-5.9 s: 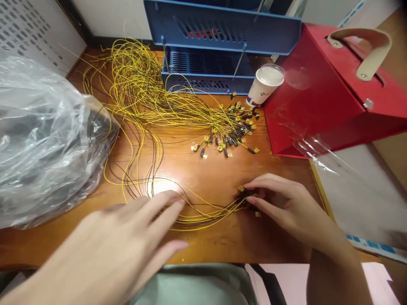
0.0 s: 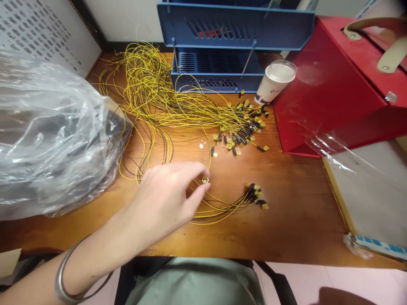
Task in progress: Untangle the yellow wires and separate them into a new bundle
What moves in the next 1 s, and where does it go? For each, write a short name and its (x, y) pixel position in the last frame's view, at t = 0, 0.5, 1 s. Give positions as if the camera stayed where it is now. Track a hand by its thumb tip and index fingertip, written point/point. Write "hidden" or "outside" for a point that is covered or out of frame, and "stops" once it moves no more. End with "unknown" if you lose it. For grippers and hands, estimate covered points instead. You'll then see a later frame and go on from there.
yellow wire with black connector: (207, 140) (205, 139) (214, 149)
left hand: (205, 185)/(205, 184) (206, 186)/(205, 187) (224, 205)/(231, 202)

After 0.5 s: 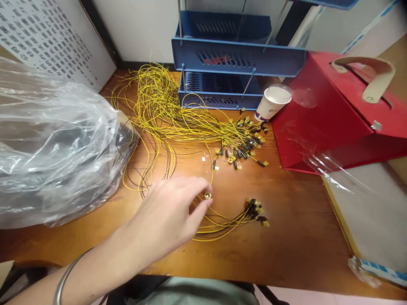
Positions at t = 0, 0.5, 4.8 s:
yellow wire with black connector: (209, 152) (217, 164) (178, 185)
left hand: (208, 199)/(207, 200) (226, 220)/(233, 217) (119, 48)/(107, 67)

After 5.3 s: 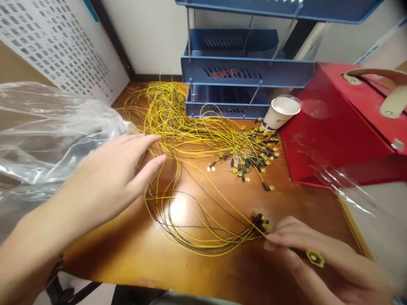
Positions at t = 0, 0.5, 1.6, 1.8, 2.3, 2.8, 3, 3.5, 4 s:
yellow wire with black connector: (197, 169) (206, 177) (179, 192) (177, 191) hidden hidden hidden hidden hidden
yellow wire with black connector: hidden hidden (257, 167) (257, 167) (257, 167) (257, 167) (258, 166) (254, 180) (206, 190)
left hand: (166, 155)/(161, 138) (202, 218)/(210, 193) (232, 261)/(223, 234) (251, 259)/(242, 233) (240, 210)/(232, 199) (242, 181)/(240, 177) (258, 191)/(246, 192) (247, 139)/(254, 150) (234, 99)/(238, 113)
right hand: (281, 243)/(271, 242) (269, 249)/(266, 243) (270, 233)/(267, 217) (277, 236)/(271, 218) (277, 231)/(271, 219) (267, 189)/(268, 181) (269, 187)/(270, 187) (266, 226)/(266, 239) (287, 277)/(286, 293)

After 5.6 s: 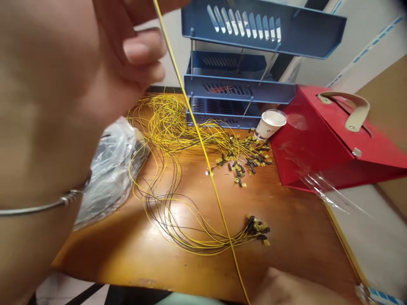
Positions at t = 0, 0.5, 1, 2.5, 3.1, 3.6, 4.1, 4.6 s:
yellow wire with black connector: hidden hidden (169, 234) (168, 222) hidden hidden hidden hidden
yellow wire with black connector: hidden hidden hidden (220, 165) (220, 165) (220, 165) (214, 154) (221, 163)

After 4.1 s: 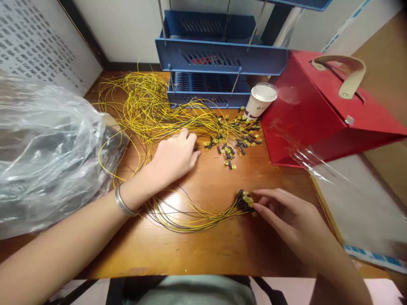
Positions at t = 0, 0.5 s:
yellow wire with black connector: (201, 138) (206, 146)
left hand: (199, 151)/(190, 145) (229, 176)/(219, 184)
right hand: (255, 205)/(251, 196) (224, 190)/(218, 159)

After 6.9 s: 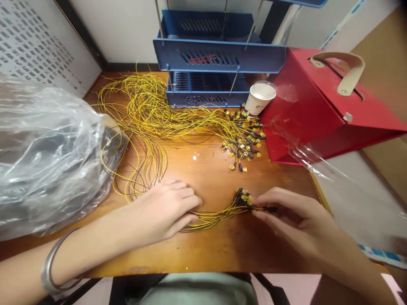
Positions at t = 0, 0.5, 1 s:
right hand: (257, 210)/(251, 206) (255, 196)/(251, 193) (256, 197)/(253, 191)

